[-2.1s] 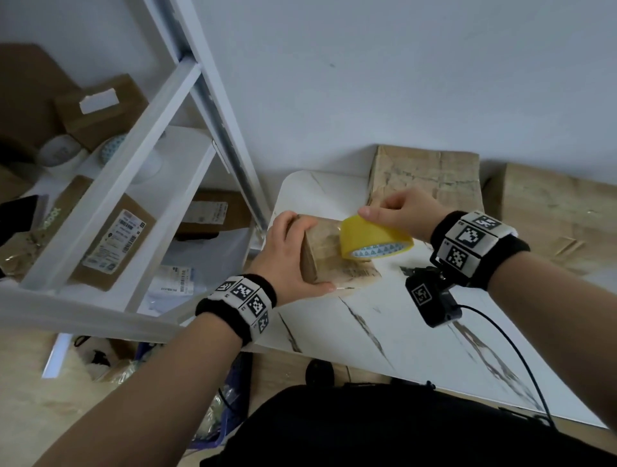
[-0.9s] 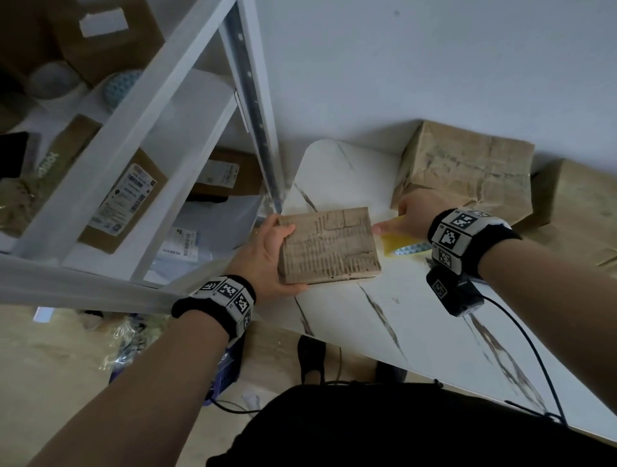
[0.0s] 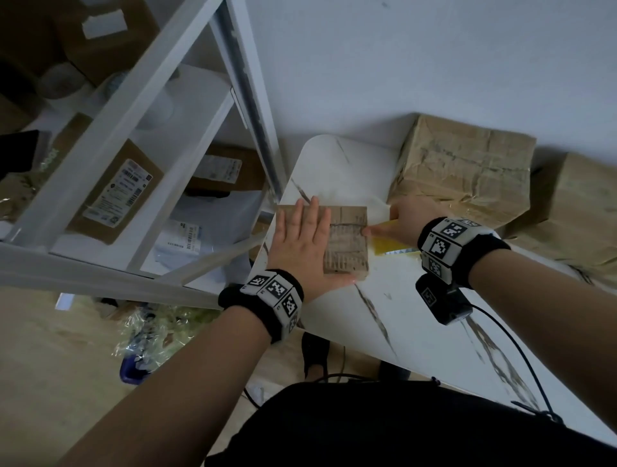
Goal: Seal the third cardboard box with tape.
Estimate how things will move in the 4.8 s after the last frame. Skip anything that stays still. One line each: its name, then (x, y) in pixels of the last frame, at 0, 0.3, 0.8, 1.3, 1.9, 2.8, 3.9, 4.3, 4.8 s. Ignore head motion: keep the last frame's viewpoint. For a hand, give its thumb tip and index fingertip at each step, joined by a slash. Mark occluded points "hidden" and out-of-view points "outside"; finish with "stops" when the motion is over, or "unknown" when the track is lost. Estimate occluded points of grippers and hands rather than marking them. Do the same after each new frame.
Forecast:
small cardboard box: (326, 241) (327, 238) (325, 227) (327, 225) (347, 220) (358, 225) (286, 216) (309, 217) (324, 228)
yellow tape roll: (393, 241) (392, 242) (399, 263) (400, 254) (417, 237) (420, 217) (347, 210) (368, 209) (377, 215)
left hand: (355, 272)/(322, 202) (363, 270)/(324, 200) (357, 267)/(335, 195) (351, 279)/(360, 198) (366, 264)/(357, 182) (354, 257)/(368, 170) (283, 255)/(261, 162) (334, 248)/(309, 159) (335, 261)/(303, 169)
right hand: (361, 230)/(403, 231) (364, 231)/(403, 240) (380, 244)/(407, 260) (394, 225)/(411, 251) (402, 192)/(423, 221) (402, 192)/(425, 206) (312, 188)/(354, 192) (328, 187)/(366, 188) (357, 177)/(390, 197)

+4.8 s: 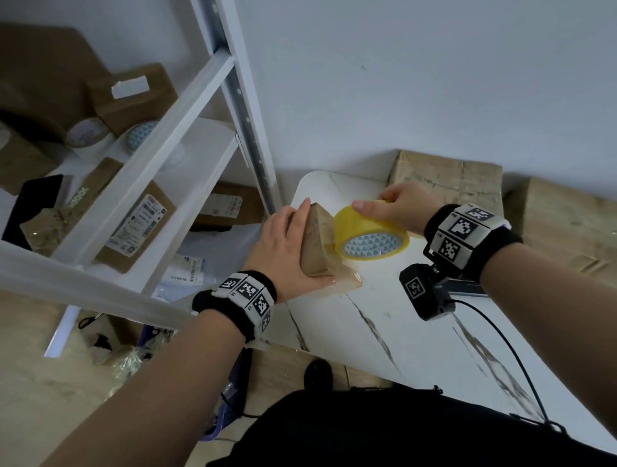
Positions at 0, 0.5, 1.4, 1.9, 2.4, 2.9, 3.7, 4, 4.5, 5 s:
small cardboard box: (325, 248) (309, 253) (290, 257) (296, 259) (290, 262) (314, 247) (315, 254) (332, 240) (317, 248) (294, 255)
yellow tape roll: (371, 234) (366, 237) (344, 244) (348, 242) (371, 244) (381, 232) (366, 241) (387, 219) (380, 229) (350, 236)
left hand: (336, 278)/(304, 197) (306, 286)/(274, 210) (287, 295)/(242, 218) (318, 288)/(294, 216) (304, 291)/(277, 223) (320, 283)/(295, 209) (345, 290)/(329, 200) (351, 273)/(324, 197) (323, 279)/(295, 209) (299, 290)/(262, 217)
right hand: (351, 201)/(382, 218) (344, 215)/(366, 225) (305, 238)/(348, 230) (314, 226)/(341, 223) (337, 237)/(377, 239) (342, 220)/(385, 226) (327, 236)/(365, 229) (353, 195)/(388, 204) (346, 207)/(385, 212) (321, 221)/(351, 220)

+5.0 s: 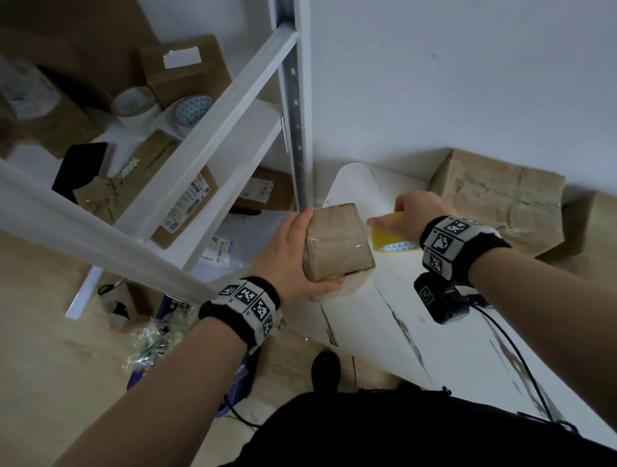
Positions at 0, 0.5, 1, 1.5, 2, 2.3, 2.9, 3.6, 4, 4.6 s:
small cardboard box: (337, 248) (346, 241) (383, 251) (354, 258) (342, 263) (343, 262) (349, 256) (372, 218) (372, 226) (372, 226)
yellow tape roll: (395, 235) (397, 241) (427, 228) (430, 236) (424, 246) (421, 247) (428, 252) (443, 282) (450, 279) (430, 285)
black utility knife: (475, 300) (475, 300) (475, 300) (475, 300) (475, 300) (475, 300) (475, 300) (475, 300) (521, 301) (553, 262)
left hand: (340, 285)/(307, 206) (374, 282)/(365, 199) (390, 282)/(367, 208) (336, 294)/(322, 225) (321, 299)/(306, 231) (320, 300)/(305, 233) (365, 269)/(337, 218) (399, 240)/(369, 204) (420, 258)/(407, 271) (421, 259)/(408, 265)
right hand: (367, 216)/(398, 218) (369, 222)/(401, 221) (411, 193)/(445, 211) (381, 216)/(430, 222) (394, 234)/(424, 236) (388, 235)/(423, 238) (398, 238)/(435, 249) (457, 250)/(459, 269) (523, 297)/(514, 289) (512, 267)/(510, 261)

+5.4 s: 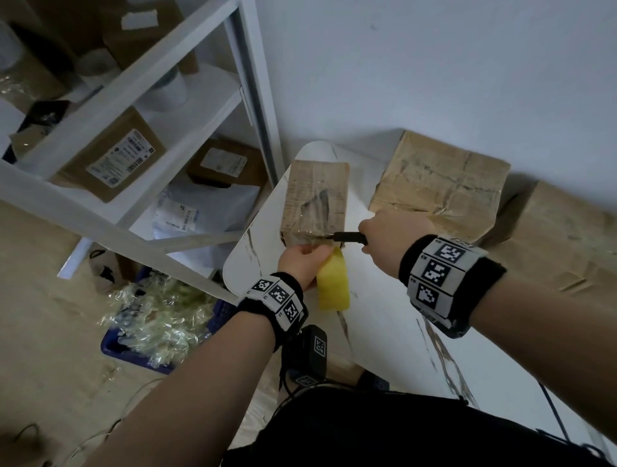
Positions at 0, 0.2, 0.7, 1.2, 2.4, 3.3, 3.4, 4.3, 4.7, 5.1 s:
small cardboard box: (315, 203) (315, 203) (315, 203) (315, 203) (315, 203) (315, 203) (315, 203) (315, 199) (316, 189) (322, 169)
yellow tape roll: (332, 280) (330, 280) (329, 307) (392, 301) (431, 296) (389, 271) (390, 274) (381, 272) (379, 273) (384, 269)
black utility knife: (357, 238) (359, 236) (386, 243) (440, 288) hidden (448, 276) (447, 276) (449, 307) stops
left hand: (335, 244)/(330, 251) (335, 242)/(330, 250) (345, 267)/(333, 266) (413, 280)/(404, 265) (454, 303)/(456, 250) (408, 294)/(400, 272) (408, 283)/(401, 262) (319, 247)/(303, 192) (329, 215)/(290, 191) (333, 210)/(300, 179)
right hand: (368, 236)/(369, 237) (374, 234)/(373, 238) (388, 244)/(391, 245) (447, 292)/(445, 276) (459, 275)/(456, 279) (448, 282)/(453, 290) (450, 289)/(448, 287) (388, 269)/(411, 244) (352, 295)/(387, 239) (352, 287)/(402, 241)

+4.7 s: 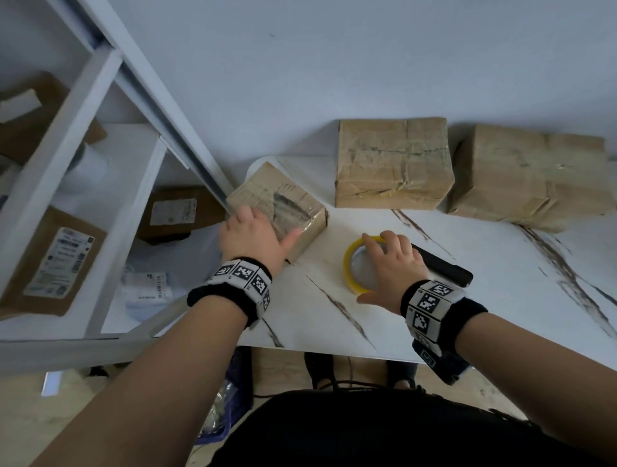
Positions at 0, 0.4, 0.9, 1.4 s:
small cardboard box: (278, 210) (275, 187) (295, 161) (301, 162)
yellow tape roll: (370, 266) (373, 259) (373, 247) (382, 248)
black utility knife: (436, 265) (436, 265) (436, 265) (427, 247)
left hand: (302, 232)/(254, 222) (303, 224)/(258, 205) (298, 175)/(282, 172) (385, 276)/(375, 228)
right hand: (355, 297)/(365, 230) (351, 290)/(378, 226) (355, 275)/(388, 215) (450, 269)/(431, 233)

